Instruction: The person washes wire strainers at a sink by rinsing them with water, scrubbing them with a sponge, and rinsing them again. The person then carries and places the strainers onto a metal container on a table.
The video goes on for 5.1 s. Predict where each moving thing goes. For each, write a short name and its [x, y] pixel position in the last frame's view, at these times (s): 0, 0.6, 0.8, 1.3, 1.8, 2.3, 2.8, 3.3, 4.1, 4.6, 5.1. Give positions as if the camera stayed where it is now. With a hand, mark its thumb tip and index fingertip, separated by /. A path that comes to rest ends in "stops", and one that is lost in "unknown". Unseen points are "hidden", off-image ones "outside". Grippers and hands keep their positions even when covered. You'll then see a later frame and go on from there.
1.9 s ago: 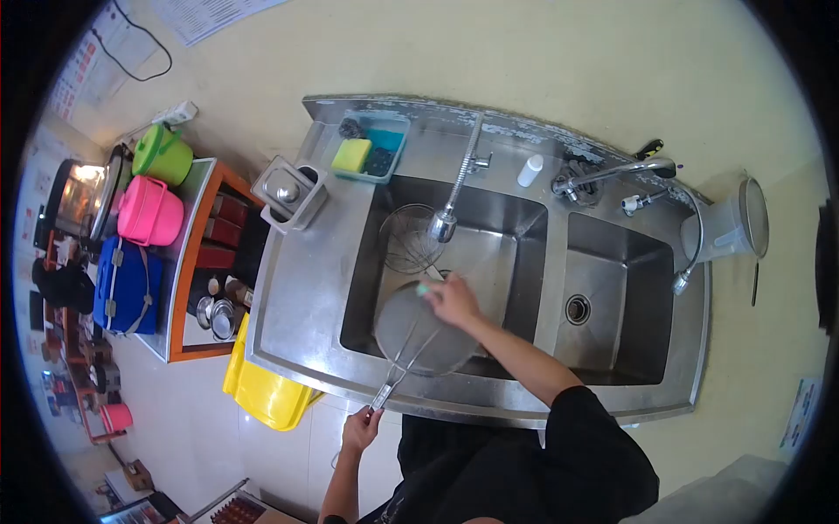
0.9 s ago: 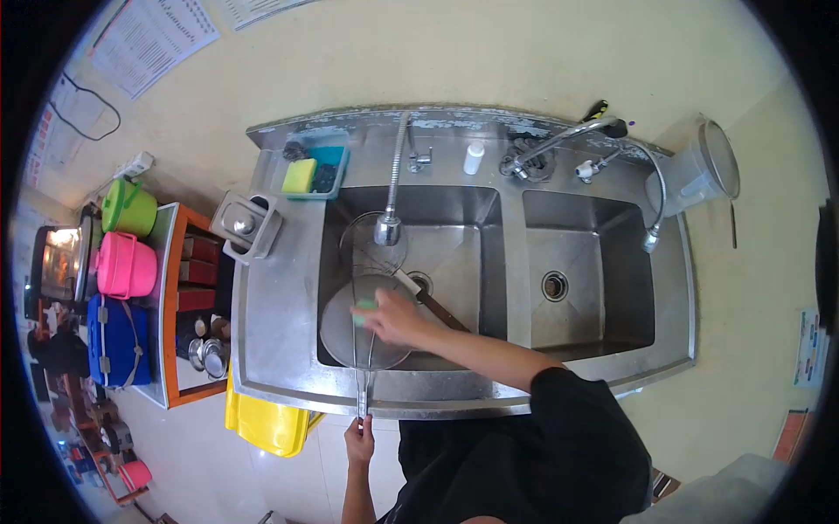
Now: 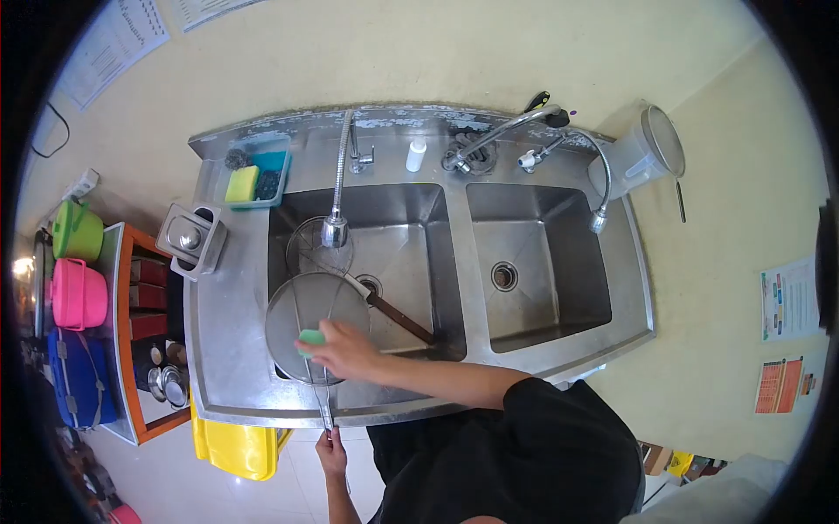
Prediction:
fine mesh strainer with wire handle: [309, 320] [306, 331] [307, 332] [310, 329] [321, 329] [340, 324] [385, 280] [390, 276] [419, 288] [384, 268] [366, 267]
green scrub brush: [309, 342] [305, 286] [302, 311] [307, 269] [350, 283] [391, 273] [321, 288] [338, 258] [365, 277] [346, 285] [341, 320]
left hand: [334, 428]/[339, 441] [329, 428]/[335, 442] [329, 427]/[334, 441] [327, 426]/[332, 441] [327, 427]/[331, 444] [328, 432]/[338, 440] [351, 400]/[358, 418] [355, 396]/[361, 413] [382, 402]/[385, 417] [361, 388]/[368, 403] [355, 379]/[362, 392]
right hand: [316, 351]/[301, 335] [311, 295]/[301, 282] [307, 324]/[294, 307] [309, 273]/[299, 259] [349, 290]/[344, 271] [388, 269]/[394, 245] [329, 296]/[324, 264] [339, 272]/[344, 259] [376, 292]/[368, 280] [359, 298]/[348, 277] [355, 340]/[334, 316]

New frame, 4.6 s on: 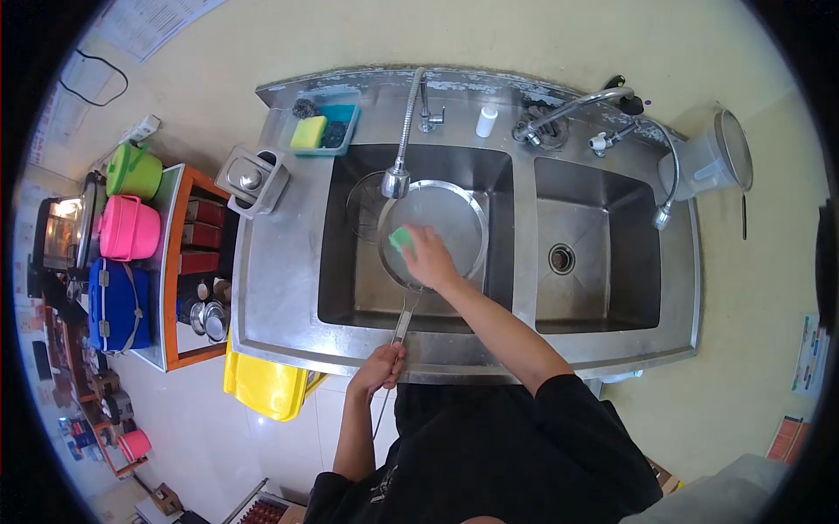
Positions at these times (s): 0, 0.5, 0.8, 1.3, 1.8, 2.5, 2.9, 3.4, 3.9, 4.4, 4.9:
fine mesh strainer with wire handle: [443, 229] [425, 225] [426, 219] [400, 220] [411, 255] [449, 221] stops
wire skimmer with wooden handle: [367, 210] [367, 210] [367, 210] [367, 210] [367, 210] [367, 210] [367, 210] [367, 210] [392, 209] [392, 211] [332, 197]
green scrub brush: [401, 238] [391, 272] [402, 261] [420, 275] [473, 260] [348, 233] [321, 107] [326, 113] [322, 115] [323, 110] [310, 80]
left hand: [398, 343]/[402, 358] [393, 332]/[398, 347] [393, 328]/[397, 338] [385, 319]/[392, 319] [386, 321]/[388, 334] [343, 305]/[345, 290] [354, 298]/[354, 286] [433, 280]/[432, 281] [452, 277]/[442, 287] [477, 283]/[465, 288] [355, 250]/[360, 254]
right hand: [412, 253]/[404, 231] [401, 293]/[384, 266] [401, 290]/[391, 261] [423, 292]/[410, 267] [483, 256]/[473, 255] [357, 222]/[346, 214] [329, 115]/[329, 92] [336, 124]/[331, 104] [328, 129]/[328, 106] [328, 119]/[335, 104] [308, 72]/[318, 77]

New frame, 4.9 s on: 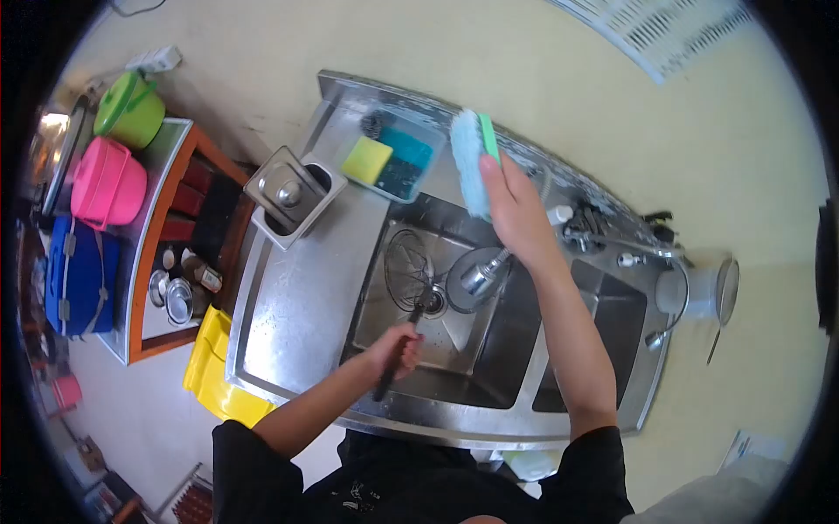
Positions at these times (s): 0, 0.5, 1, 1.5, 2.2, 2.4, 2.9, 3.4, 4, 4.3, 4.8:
wire skimmer with wooden handle: [409, 272] [425, 326] [420, 314] [435, 306] [430, 357] [416, 355] [435, 320] [440, 315] [441, 304] [435, 300] [427, 309]
green scrub brush: [475, 160] [449, 331] [411, 324] [426, 311] [391, 360] [373, 412] [379, 365] [381, 359] [404, 332] [381, 389] [391, 321]
left hand: [417, 334]/[421, 339] [379, 373]/[397, 374] [369, 380]/[392, 375] [379, 375]/[396, 368] [363, 447]/[361, 417] [352, 438]/[352, 416] [370, 417]/[366, 412] [359, 412]/[368, 408] [382, 376]/[391, 386] [347, 372]/[379, 380] [366, 407]/[377, 418]
right hand: [488, 158]/[477, 154] [453, 332]/[455, 318] [412, 337]/[412, 312] [423, 324]/[423, 303] [395, 375]/[389, 352] [381, 425]/[365, 402] [385, 372]/[382, 351] [382, 374]/[382, 353] [401, 344]/[405, 328] [388, 408]/[383, 383] [418, 300]/[428, 289]

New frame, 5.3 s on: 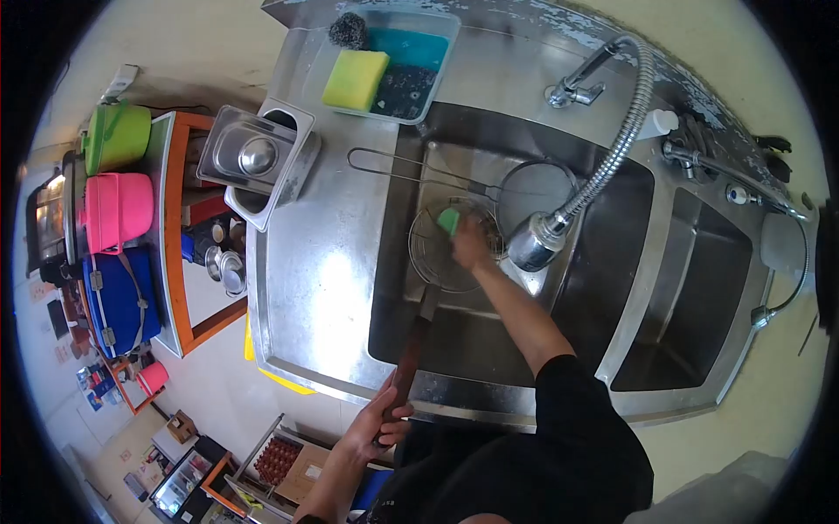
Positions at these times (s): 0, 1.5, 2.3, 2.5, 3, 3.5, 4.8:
wire skimmer with wooden handle: [446, 249] [439, 237] [451, 229] [450, 235] [439, 310] [442, 328] [429, 336]
green scrub brush: [448, 220] [493, 252] [439, 285] [456, 312] [505, 305] [511, 338] [419, 379]
left hand: [394, 389]/[403, 373] [384, 380]/[392, 369] [387, 369]/[393, 353] [377, 383]/[385, 365] [340, 490]/[352, 462] [379, 463]/[365, 452] [391, 444]/[388, 444]
right hand: [456, 244]/[461, 225] [491, 266]/[504, 247] [445, 293]/[447, 274] [462, 316]/[458, 295] [504, 321]/[524, 282] [515, 349]/[527, 315] [426, 389]/[406, 371]

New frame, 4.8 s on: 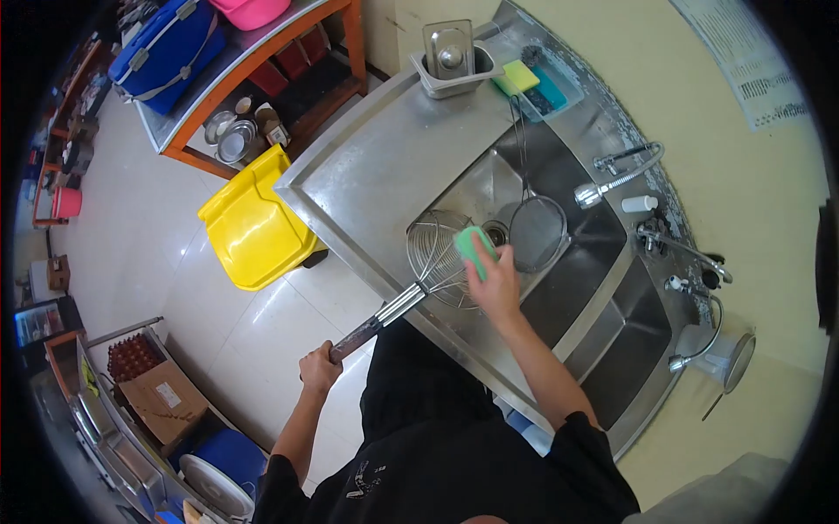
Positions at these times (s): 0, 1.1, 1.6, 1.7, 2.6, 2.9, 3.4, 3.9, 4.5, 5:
wire skimmer with wooden handle: [442, 259] [445, 259] [445, 264] [444, 267] [449, 283] [447, 269] [448, 271] [445, 271] [442, 245] [458, 252]
green scrub brush: [475, 249] [484, 271] [489, 289] [483, 308] [464, 264] [469, 221] [428, 231] [472, 238] [482, 260] [531, 100]
left hand: [334, 356]/[330, 355] [341, 348]/[339, 347] [339, 348]/[335, 350] [338, 350]/[335, 352] [335, 344]/[333, 345] [336, 349]/[334, 350] [341, 346]/[339, 347] [348, 348]/[346, 348] [338, 340]/[335, 340] [336, 354]/[326, 351]
right hand: [467, 266]/[476, 233] [488, 294]/[489, 269] [497, 312]/[510, 277] [499, 328]/[500, 295] [482, 279]/[481, 240] [479, 236]/[470, 208] [439, 241]/[420, 225] [486, 258]/[474, 234] [494, 280]/[497, 256] [553, 106]/[560, 107]

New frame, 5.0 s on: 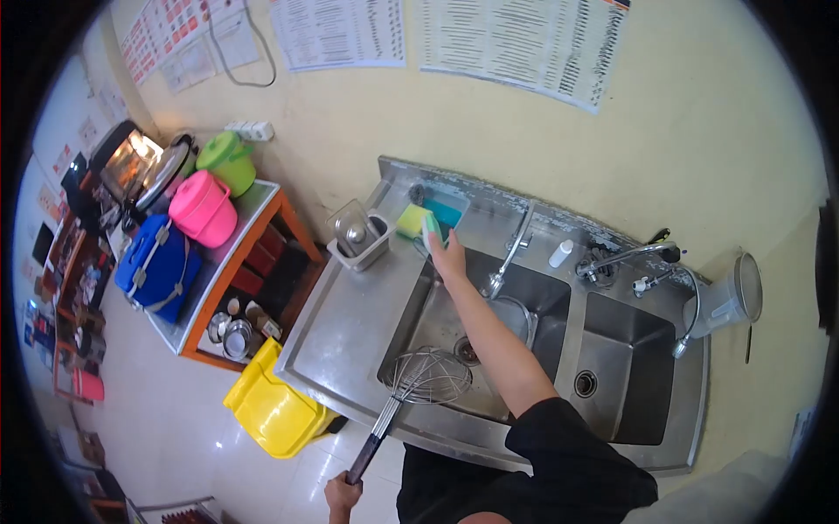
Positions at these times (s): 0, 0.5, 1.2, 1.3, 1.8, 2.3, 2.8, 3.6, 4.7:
wire skimmer with wooden handle: [427, 376] [437, 311] [433, 285] [432, 286] [428, 291] [430, 290] [462, 294] [479, 329] [477, 323]
left hand: [359, 481]/[351, 482] [366, 433]/[364, 432] [408, 355]/[405, 357] [413, 349]/[406, 351] [424, 352]/[418, 355] [418, 367]/[412, 367] [427, 380]/[429, 378] [444, 361]/[436, 358] [433, 357]/[434, 356]
right hand: [430, 237]/[441, 231] [544, 222]/[541, 222] [518, 272]/[522, 254] [502, 298]/[500, 295] [485, 262]/[487, 255] [489, 264]/[494, 263] [482, 272]/[484, 273] [488, 276]/[485, 281] [477, 271]/[472, 276]

